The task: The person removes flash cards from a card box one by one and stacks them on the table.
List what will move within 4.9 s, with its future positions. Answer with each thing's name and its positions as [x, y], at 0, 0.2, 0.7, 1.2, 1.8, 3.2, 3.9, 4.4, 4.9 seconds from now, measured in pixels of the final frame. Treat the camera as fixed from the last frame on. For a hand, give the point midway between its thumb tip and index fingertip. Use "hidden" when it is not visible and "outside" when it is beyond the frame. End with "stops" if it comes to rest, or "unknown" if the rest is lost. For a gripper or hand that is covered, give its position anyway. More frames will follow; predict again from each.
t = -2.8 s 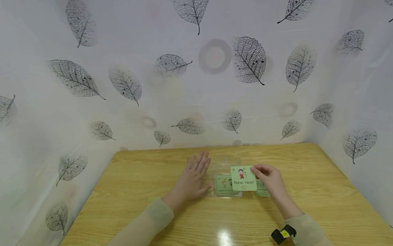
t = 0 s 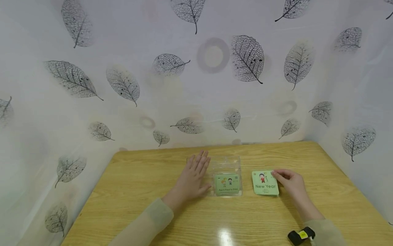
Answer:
right hand: [273, 171] [274, 171] [274, 172] [274, 172] [275, 171] [269, 169] [261, 168] [255, 168] [251, 169]

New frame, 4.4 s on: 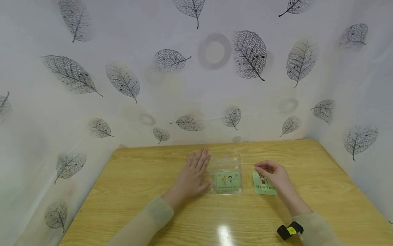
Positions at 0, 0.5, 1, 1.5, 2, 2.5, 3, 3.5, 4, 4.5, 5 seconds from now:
right hand: [256, 167] [252, 167] [249, 168] [247, 169] [243, 172] [239, 174] stops

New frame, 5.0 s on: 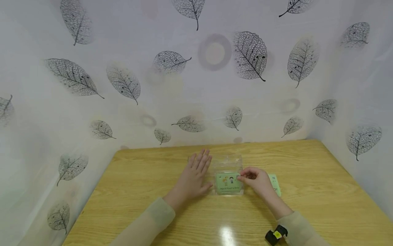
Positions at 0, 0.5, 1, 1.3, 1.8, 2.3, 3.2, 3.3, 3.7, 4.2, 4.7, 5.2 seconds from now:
green April Fool's Day flash card: [229, 182] [229, 183] [229, 182] [230, 182] [230, 181] [231, 180] [231, 177] [232, 177] [233, 176] [235, 175] [237, 175] [239, 175]
right hand: [239, 177] [239, 176] [239, 176] [240, 175] [240, 174] [240, 173] [241, 170] [241, 170] [242, 169] [244, 168] [246, 168] [249, 167]

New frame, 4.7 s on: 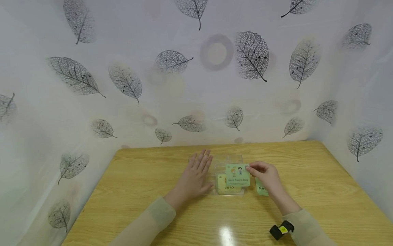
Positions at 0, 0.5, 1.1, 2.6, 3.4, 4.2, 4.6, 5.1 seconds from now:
green April Fool's Day flash card: [238, 175] [240, 175] [244, 174] [256, 176] [261, 178] [265, 180] [267, 181] [267, 182]
right hand: [247, 168] [249, 167] [253, 166] [266, 168] [271, 170] [275, 171] stops

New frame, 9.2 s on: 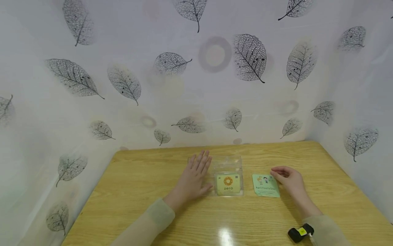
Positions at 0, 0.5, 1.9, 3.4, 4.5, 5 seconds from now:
right hand: [272, 170] [270, 170] [258, 170] [241, 173] [238, 175] [238, 176]

